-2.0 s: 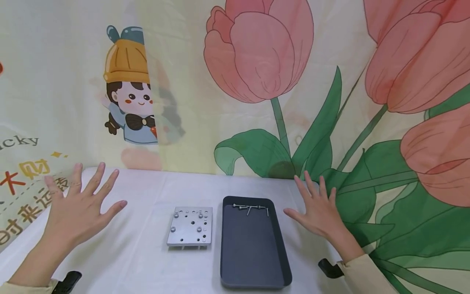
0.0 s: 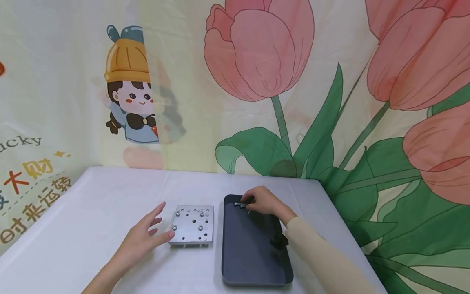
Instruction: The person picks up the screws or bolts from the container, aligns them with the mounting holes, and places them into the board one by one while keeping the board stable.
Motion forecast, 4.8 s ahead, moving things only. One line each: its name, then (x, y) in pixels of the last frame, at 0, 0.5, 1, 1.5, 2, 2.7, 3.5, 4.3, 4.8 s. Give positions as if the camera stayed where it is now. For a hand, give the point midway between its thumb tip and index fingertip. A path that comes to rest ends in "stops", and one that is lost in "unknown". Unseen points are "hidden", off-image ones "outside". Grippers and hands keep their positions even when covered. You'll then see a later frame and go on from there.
silver socket-head bolt: (238, 204) (238, 204) (239, 206) (239, 206) (236, 204) (213, 197) (188, 202) (183, 206) (182, 208)
left hand: (167, 218) (170, 225) (174, 228) stops
right hand: (243, 205) (239, 208) (240, 210) (240, 210) (235, 205) (210, 195) (185, 201) (180, 205) (180, 207)

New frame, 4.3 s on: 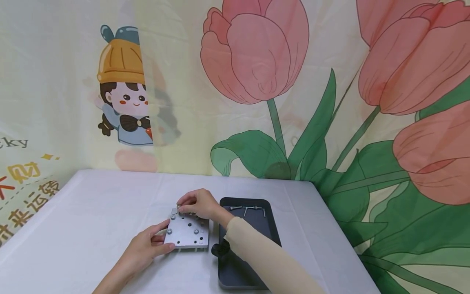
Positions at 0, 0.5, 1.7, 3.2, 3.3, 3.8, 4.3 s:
right hand: (175, 209) (175, 210) (229, 199) (228, 211) (228, 211) (228, 209) (225, 206)

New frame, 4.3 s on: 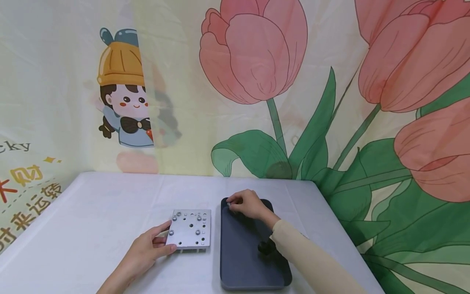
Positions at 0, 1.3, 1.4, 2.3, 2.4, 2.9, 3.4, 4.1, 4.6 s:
silver socket-head bolt: (229, 203) (209, 202) (207, 202) (195, 207) (194, 208) (192, 210) (192, 211) stops
right hand: (226, 206) (206, 199) (204, 199) (192, 206) (191, 207) (189, 210) (189, 213) (220, 196) (244, 201)

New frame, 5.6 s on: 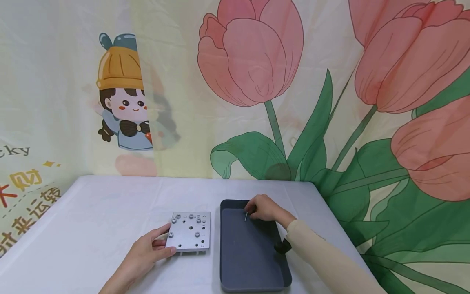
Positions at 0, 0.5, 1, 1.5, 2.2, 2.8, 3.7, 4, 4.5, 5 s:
thin silver screw: (246, 216) (247, 219) (246, 220) (245, 219) (244, 216) (240, 212) (228, 205) (220, 205) (209, 209) (205, 213)
right hand: (246, 216) (248, 219) (248, 219) (245, 216) (241, 214) (237, 210) (227, 204) (217, 204) (206, 208) (203, 211)

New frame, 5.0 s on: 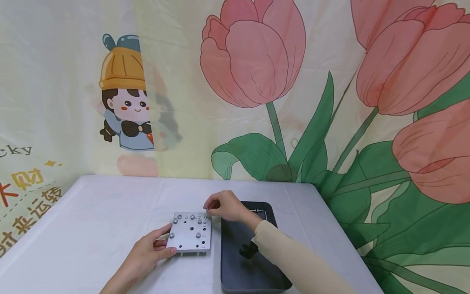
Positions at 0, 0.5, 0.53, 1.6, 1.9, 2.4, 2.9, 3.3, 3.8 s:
right hand: (204, 212) (203, 217) (203, 217) (244, 202) (251, 207) (251, 212) stops

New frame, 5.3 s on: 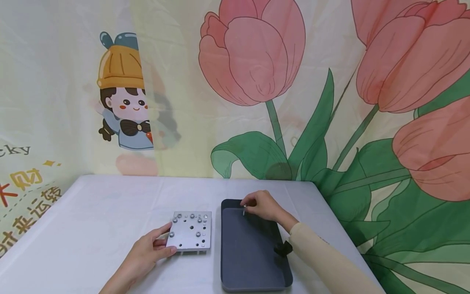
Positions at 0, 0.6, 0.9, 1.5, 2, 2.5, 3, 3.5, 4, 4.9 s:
silver screw: (245, 211) (230, 210) (221, 211) (210, 218) (204, 224) stops
right hand: (241, 208) (227, 208) (219, 210) (207, 216) (202, 222) (201, 226) (209, 222) (249, 204) (258, 207) (252, 215)

